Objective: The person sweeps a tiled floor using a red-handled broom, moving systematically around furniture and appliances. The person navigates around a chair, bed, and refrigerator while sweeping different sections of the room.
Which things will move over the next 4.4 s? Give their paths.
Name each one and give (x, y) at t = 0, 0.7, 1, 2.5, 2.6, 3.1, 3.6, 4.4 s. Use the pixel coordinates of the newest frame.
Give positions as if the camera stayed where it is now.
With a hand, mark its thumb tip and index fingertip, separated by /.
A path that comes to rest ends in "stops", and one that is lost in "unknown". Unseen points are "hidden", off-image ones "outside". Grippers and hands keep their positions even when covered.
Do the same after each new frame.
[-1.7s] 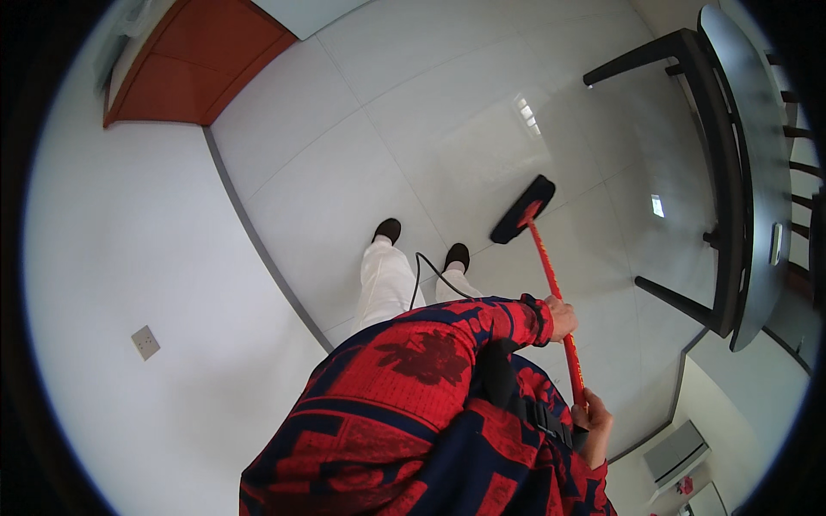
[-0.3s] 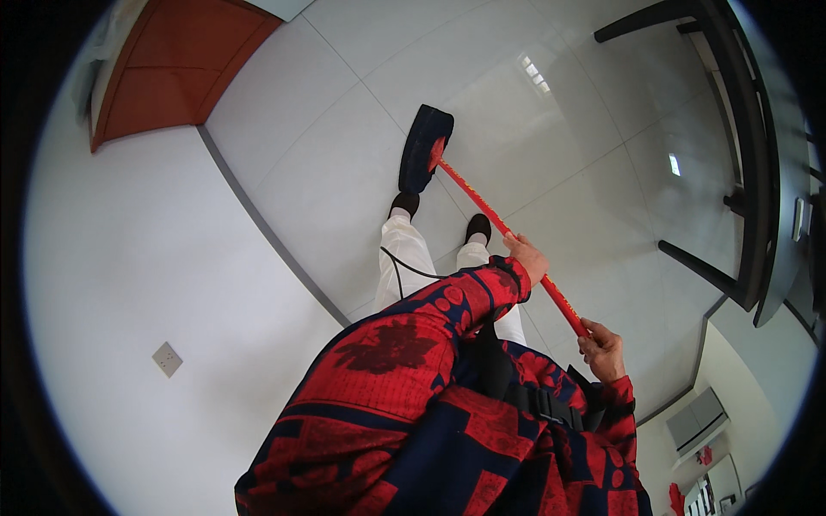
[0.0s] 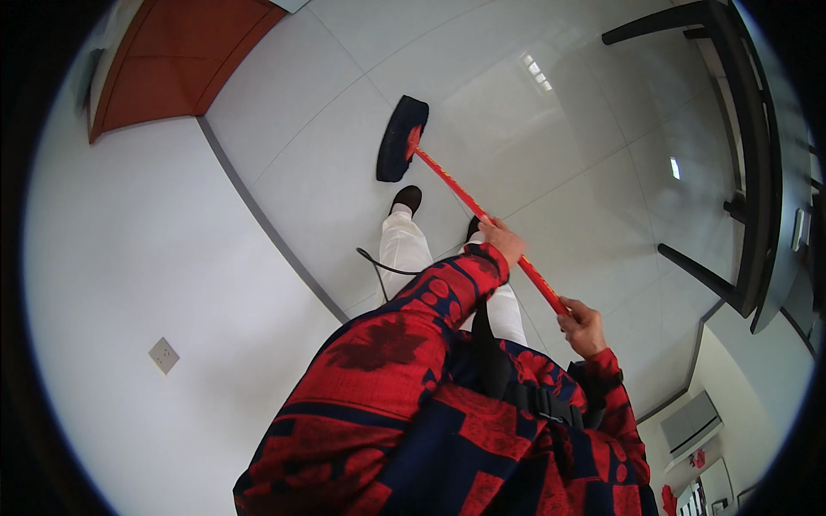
red-handled broom with dark head: (458, 191) (464, 204) (446, 190) (526, 200) (553, 215) (574, 172) (295, 127) (328, 96)
left hand: (506, 248)/(505, 240) (510, 268)/(511, 256) (495, 248)/(494, 241) (546, 263)/(543, 250) (562, 284)/(563, 272) (600, 267)/(605, 257) (368, 151)/(366, 146) (399, 125)/(390, 121)
right hand: (562, 318)/(561, 302) (559, 343)/(564, 326) (547, 319)/(547, 301) (593, 344)/(595, 329) (602, 369)/(606, 355) (625, 374)/(634, 351) (408, 142)/(401, 129) (417, 113)/(416, 107)

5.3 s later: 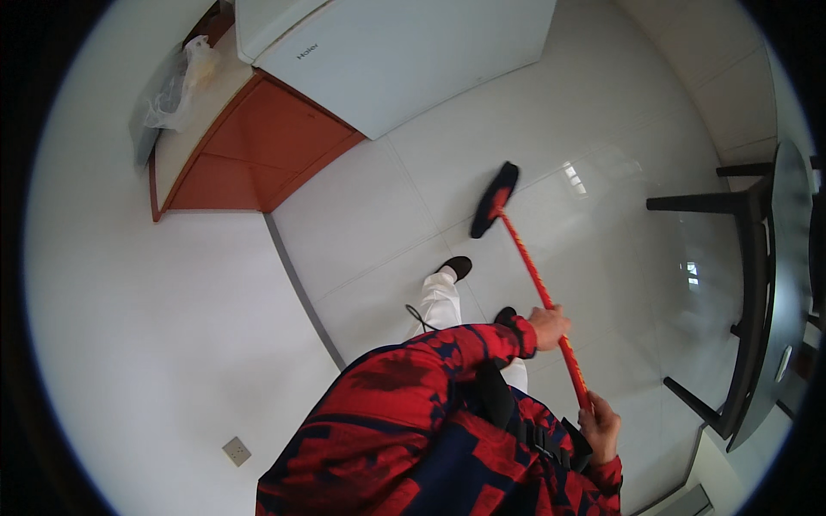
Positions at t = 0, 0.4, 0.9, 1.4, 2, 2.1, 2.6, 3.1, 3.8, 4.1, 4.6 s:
red-handled broom with dark head: (529, 264) (358, 251) (366, 223) (512, 230) (610, 410) (616, 409) (615, 247) (589, 143) (636, 298) (640, 388) (663, 366)
left hand: (554, 338)/(558, 330) (406, 275)/(404, 271) (409, 252)/(403, 244) (517, 286)/(518, 275) (560, 446)/(567, 439) (561, 451)/(568, 443) (586, 315)/(585, 306) (567, 182)/(570, 173) (589, 336)/(590, 331) (589, 418)/(591, 415) (613, 409)/(616, 407)
right hand: (583, 413)/(587, 397) (449, 286)/(441, 274) (437, 250)/(430, 245) (553, 337)/(557, 325) (562, 499)/(572, 491) (557, 502)/(570, 494) (615, 382)/(620, 368) (622, 215)/(616, 203) (627, 406)/(629, 395) (612, 481)/(613, 474) (625, 483)/(628, 473)

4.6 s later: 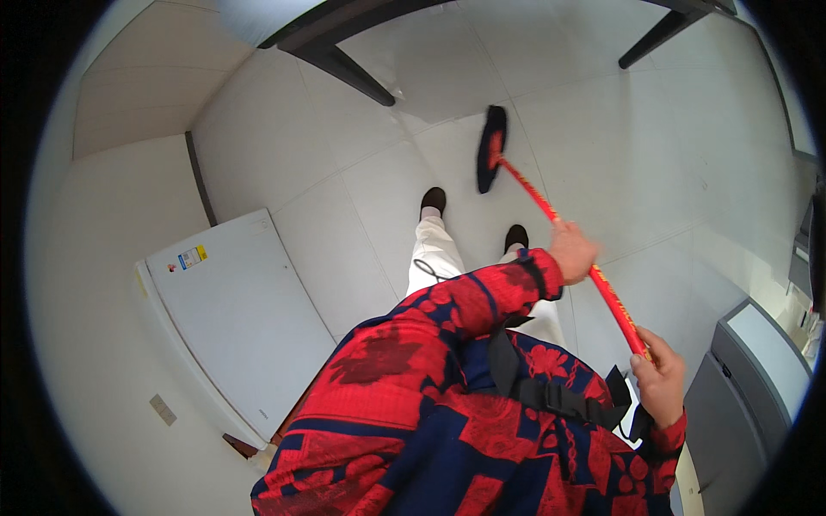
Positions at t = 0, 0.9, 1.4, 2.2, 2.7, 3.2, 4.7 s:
red-handled broom with dark head: (534, 195) (384, 165) (501, 176) (521, 196) (358, 250) (444, 199) (547, 201)
left hand: (579, 265)/(581, 257) (428, 204)/(427, 197) (532, 234)/(532, 226) (571, 269)/(575, 261) (399, 263)/(396, 258) (492, 230)/(489, 228) (584, 272)/(573, 264)
right hand: (638, 361)/(639, 335) (463, 239)/(461, 226) (582, 292)/(578, 277) (623, 351)/(623, 326) (432, 274)/(426, 267) (553, 269)/(547, 256) (630, 331)/(631, 318)

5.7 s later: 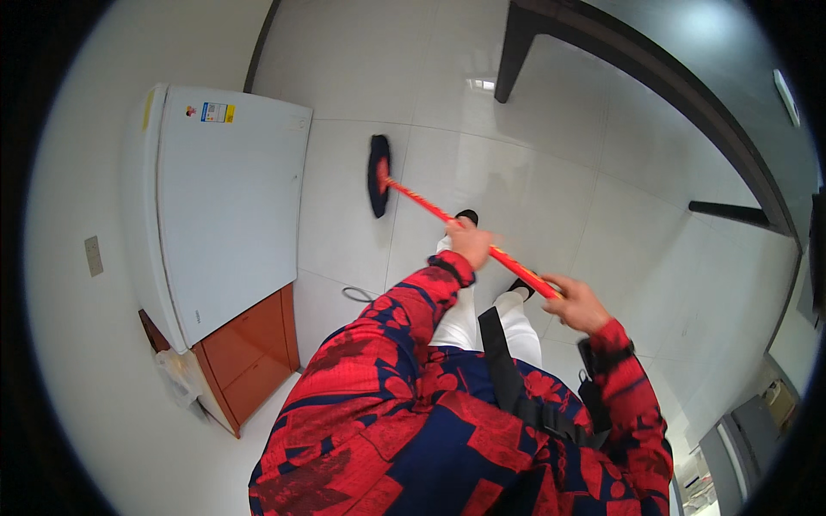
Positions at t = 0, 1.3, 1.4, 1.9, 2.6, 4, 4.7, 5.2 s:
red-handled broom with dark head: (426, 205) (580, 254) (586, 260) (608, 285) (359, 107) (617, 349) (640, 188) (612, 118)
left hand: (481, 243)/(482, 242) (581, 319)/(577, 304) (584, 330)/(583, 316) (607, 369)/(610, 350) (430, 163)/(423, 149) (570, 392)/(577, 378) (608, 254)/(616, 243) (597, 182)/(605, 168)
right hand: (546, 304)/(543, 280) (601, 393)/(607, 376) (604, 402)/(610, 385) (620, 439)/(629, 416) (429, 182)/(431, 167) (580, 472)/(587, 459) (635, 348)/(644, 332) (633, 215)/(630, 205)

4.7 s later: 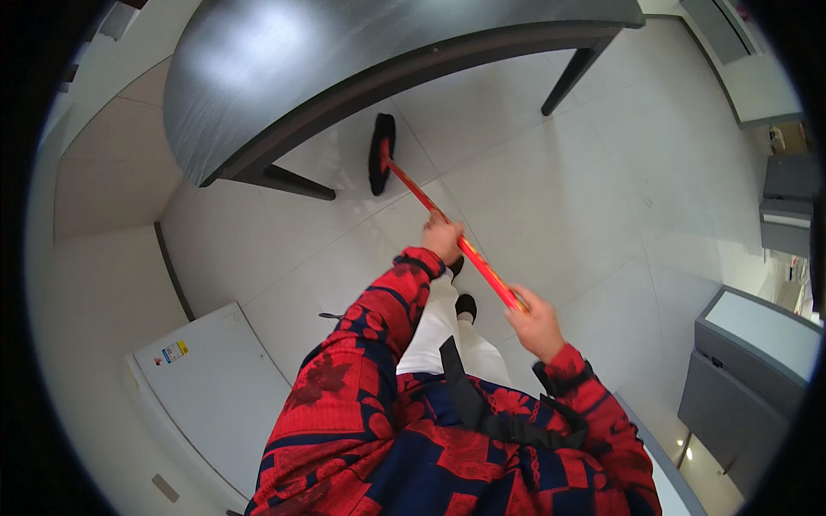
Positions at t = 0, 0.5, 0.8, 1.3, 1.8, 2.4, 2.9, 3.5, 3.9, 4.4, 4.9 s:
red-handled broom with dark head: (416, 190) (365, 162) (406, 181) (550, 263) (636, 286) (532, 296) (581, 282) (680, 258) (711, 250) (708, 221) (593, 202)
left hand: (461, 248)/(458, 234) (406, 207)/(403, 192) (442, 234)/(438, 222) (552, 317)/(554, 302) (613, 335)/(615, 329) (544, 317)/(531, 309) (573, 306)/(569, 302) (669, 288)/(664, 282) (700, 283)/(699, 279) (703, 263)/(703, 259) (589, 237)/(585, 228)
right hand: (508, 310)/(511, 289) (423, 216)/(423, 208) (484, 267)/(481, 257) (608, 371)/(605, 360) (652, 401)/(654, 389) (620, 312)/(610, 306) (650, 307)/(647, 305) (729, 299)/(728, 298) (748, 310)/(749, 302) (754, 298)/(754, 284) (672, 239)/(659, 232)

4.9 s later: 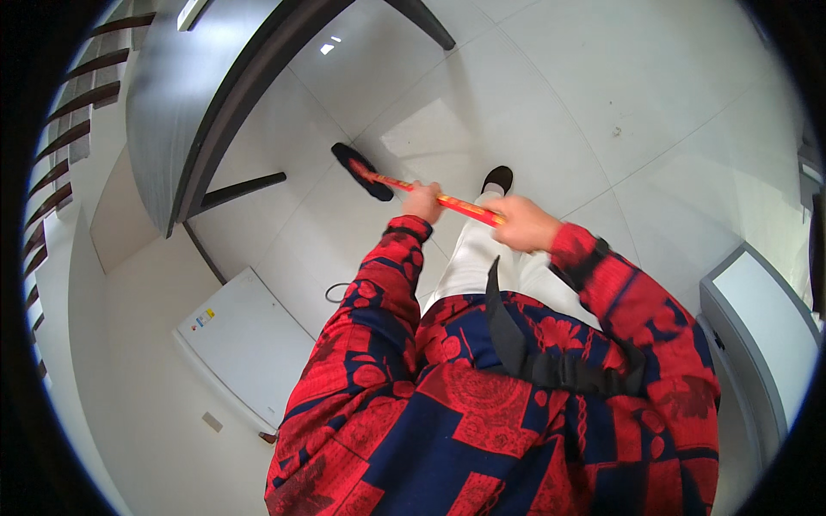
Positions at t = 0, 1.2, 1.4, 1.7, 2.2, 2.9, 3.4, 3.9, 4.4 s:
red-handled broom with dark head: (395, 183) (607, 151) (665, 174) (697, 195) (564, 219) (476, 304) (581, 264) (703, 234) (659, 249)
left hand: (444, 204)/(437, 195) (616, 200)/(611, 191) (664, 229)/(661, 216) (691, 250)/(691, 242) (599, 253)/(595, 246) (511, 303)/(501, 297) (598, 265)/(592, 262) (700, 257)/(698, 253) (684, 276)/(682, 270)
right hand: (500, 229)/(484, 216) (693, 268)/(686, 250) (721, 302)/(718, 283) (731, 342)/(735, 317) (673, 327)/(669, 304) (553, 326)/(546, 325) (670, 307)/(661, 301) (749, 332)/(748, 316) (737, 346)/(738, 326)

